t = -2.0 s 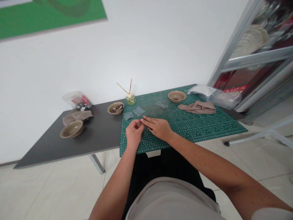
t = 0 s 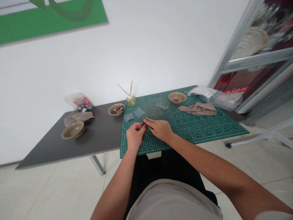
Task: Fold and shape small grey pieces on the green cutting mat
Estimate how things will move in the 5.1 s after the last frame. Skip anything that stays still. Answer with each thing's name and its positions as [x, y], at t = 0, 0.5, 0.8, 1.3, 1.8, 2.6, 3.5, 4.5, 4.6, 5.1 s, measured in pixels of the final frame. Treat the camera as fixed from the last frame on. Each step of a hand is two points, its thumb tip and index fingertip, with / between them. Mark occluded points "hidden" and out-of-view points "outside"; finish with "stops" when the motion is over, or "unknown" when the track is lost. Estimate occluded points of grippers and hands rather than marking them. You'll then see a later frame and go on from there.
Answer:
grey sandpaper piece: [148, 126] [148, 126] [149, 125] [148, 125] [148, 124] [154, 122] stops
left hand: [145, 124]/[145, 125] [146, 124]/[144, 126] [145, 124]/[143, 125] [145, 124]/[143, 125] [145, 124]/[144, 124] [142, 122]/[143, 119] [146, 125]/[147, 123] stops

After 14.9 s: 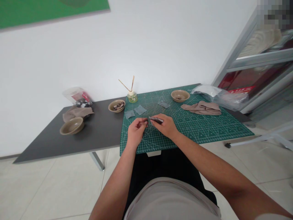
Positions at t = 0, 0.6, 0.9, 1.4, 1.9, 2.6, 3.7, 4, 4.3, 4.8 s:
left hand: [147, 123]/[147, 120] [149, 126]/[146, 124] [149, 127]/[147, 124] [149, 127]/[145, 125] [149, 126]/[144, 125] stops

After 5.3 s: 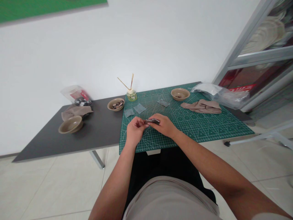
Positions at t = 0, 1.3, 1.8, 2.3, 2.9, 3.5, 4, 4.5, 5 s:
small dark brown bead: [146, 122] [150, 120] [154, 119] [153, 120] [154, 120] [154, 121] [155, 121] [154, 122] [157, 119]
left hand: [148, 125]/[142, 125] [146, 120]/[145, 124] [148, 126]/[149, 121] [150, 125]/[151, 122] [151, 125]/[151, 121] stops
right hand: [148, 124]/[148, 123] [147, 124]/[144, 121] [151, 122]/[151, 121] [152, 124]/[153, 124] [153, 122]/[154, 122] [153, 124]/[153, 124] [153, 123]/[154, 123] [152, 125]/[153, 125] [155, 123]/[152, 118]

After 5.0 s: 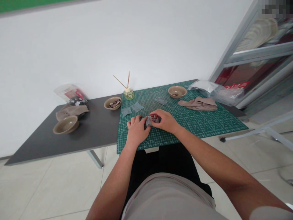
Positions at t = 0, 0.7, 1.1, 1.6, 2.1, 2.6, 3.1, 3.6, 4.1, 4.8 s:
small dark brown bead: [154, 117] [150, 119] [151, 121] [150, 121] [150, 122] [150, 122] [151, 121] [152, 121] [152, 122] [149, 121]
right hand: [152, 121]/[149, 116] [148, 124]/[147, 118] [150, 124]/[148, 122] [150, 125]/[149, 124] [150, 125]/[150, 125] [150, 124]/[150, 125] [151, 123]/[152, 124] [151, 123]/[152, 124] [151, 124]/[152, 125] [149, 122]/[149, 124]

